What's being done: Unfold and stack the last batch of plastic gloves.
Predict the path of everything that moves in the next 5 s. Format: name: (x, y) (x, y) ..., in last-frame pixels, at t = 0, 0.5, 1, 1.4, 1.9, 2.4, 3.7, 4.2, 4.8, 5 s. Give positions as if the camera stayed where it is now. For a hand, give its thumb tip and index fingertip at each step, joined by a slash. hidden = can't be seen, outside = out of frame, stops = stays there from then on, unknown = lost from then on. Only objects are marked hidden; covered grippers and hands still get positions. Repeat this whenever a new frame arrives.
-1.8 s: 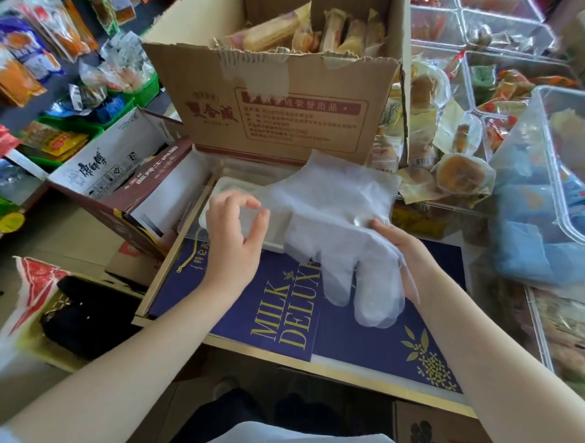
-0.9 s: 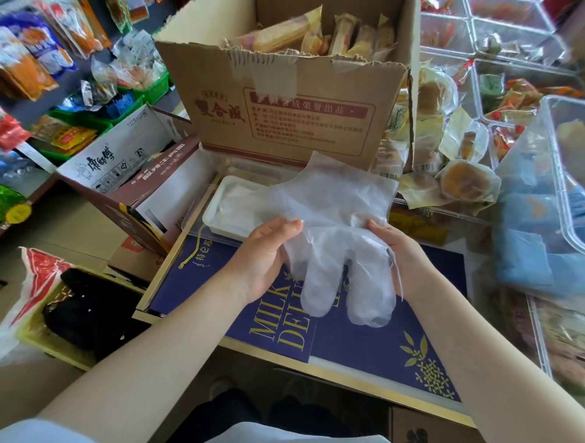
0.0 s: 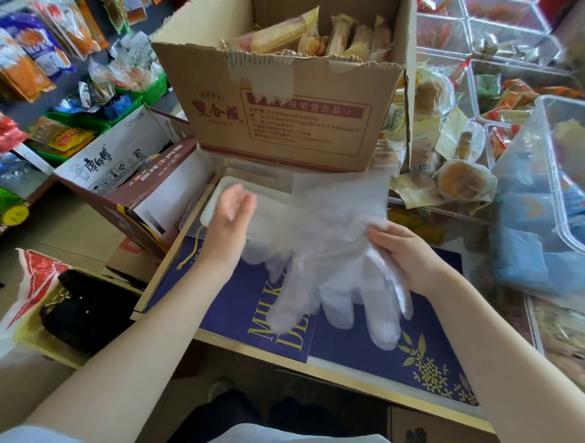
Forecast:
bunch of translucent plastic gloves: (331, 247) (335, 254) (318, 232) (308, 215) (246, 231) (211, 226) (177, 217) (192, 231) (257, 213) (251, 207)
left hand: (258, 190)/(242, 181) (299, 250)/(305, 244) (289, 232)/(289, 209) (253, 209)/(267, 195) (200, 201)/(213, 214) (191, 208)/(194, 198) (172, 208)/(179, 208) (184, 210)/(189, 209) (255, 213)/(251, 206) (245, 200)/(238, 204)
right hand: (364, 229)/(349, 229) (369, 232)/(349, 225) (354, 221)/(337, 219) (353, 207)/(344, 208) (288, 218)/(301, 219) (257, 223)/(264, 208) (223, 209)/(221, 202) (239, 222)/(239, 209) (267, 187)/(267, 185) (261, 191)/(268, 184)

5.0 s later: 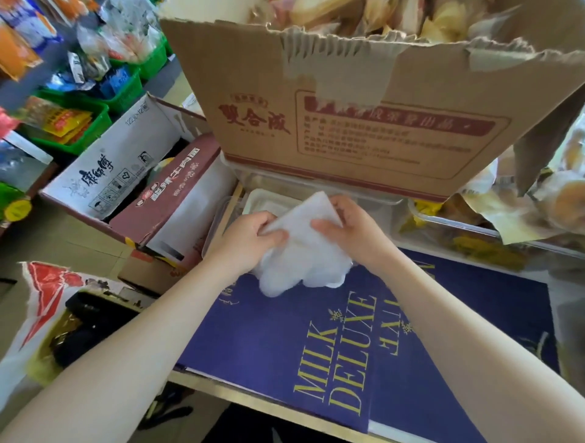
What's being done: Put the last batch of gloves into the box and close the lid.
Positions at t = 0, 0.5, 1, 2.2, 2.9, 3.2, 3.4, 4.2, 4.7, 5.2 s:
bunch of translucent plastic gloves: (302, 248) (287, 239) (285, 234) (334, 253) (382, 281) (382, 281) (382, 281) (382, 281) (361, 305) (363, 320)
white rectangular plastic box: (274, 212) (274, 212) (274, 212) (321, 259) (393, 343) (393, 343) (393, 343) (393, 343) (378, 326) (380, 325)
clear plastic lid: hidden (266, 252) (266, 252) (261, 239) (269, 256) (315, 269) (361, 291) (364, 326) (358, 303) (362, 318)
left hand: (287, 230)/(279, 236) (291, 214)/(295, 204) (281, 251)/(289, 222) (248, 283)/(253, 270) (262, 267)/(276, 271) (331, 281)/(348, 285) (332, 259)/(335, 228) (317, 279)/(309, 277) (313, 247)/(318, 244) (340, 252)/(334, 257)
right hand: (310, 221)/(316, 209) (310, 223)/(316, 228) (289, 241)/(307, 217) (354, 322)/(339, 294) (361, 309)/(384, 270) (373, 307)/(366, 287) (408, 307)/(395, 307) (437, 324)/(428, 327) (424, 292)/(419, 277) (353, 245)/(367, 267)

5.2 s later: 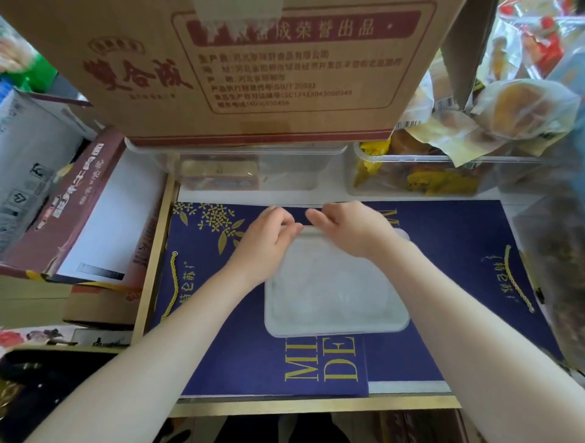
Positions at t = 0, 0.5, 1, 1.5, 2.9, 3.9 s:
bunch of translucent plastic gloves: (334, 285) (322, 309) (309, 308) (297, 344) (300, 322) (272, 252)
white rectangular plastic box: (335, 283) (290, 311) (270, 339) hidden (298, 399) (254, 281)
clear plastic lid: (335, 283) (333, 302) (315, 301) (303, 329) (301, 312) (275, 246)
left hand: (296, 220)/(291, 228) (273, 228)/(281, 249) (253, 234)/(268, 245) (323, 277)/(304, 274) (247, 254)/(252, 249) (223, 215)/(229, 242)
right hand: (308, 210)/(329, 229) (292, 221)/(311, 243) (371, 222)/(361, 254) (312, 209)/(328, 248) (346, 271)/(382, 300) (350, 259)/(330, 299)

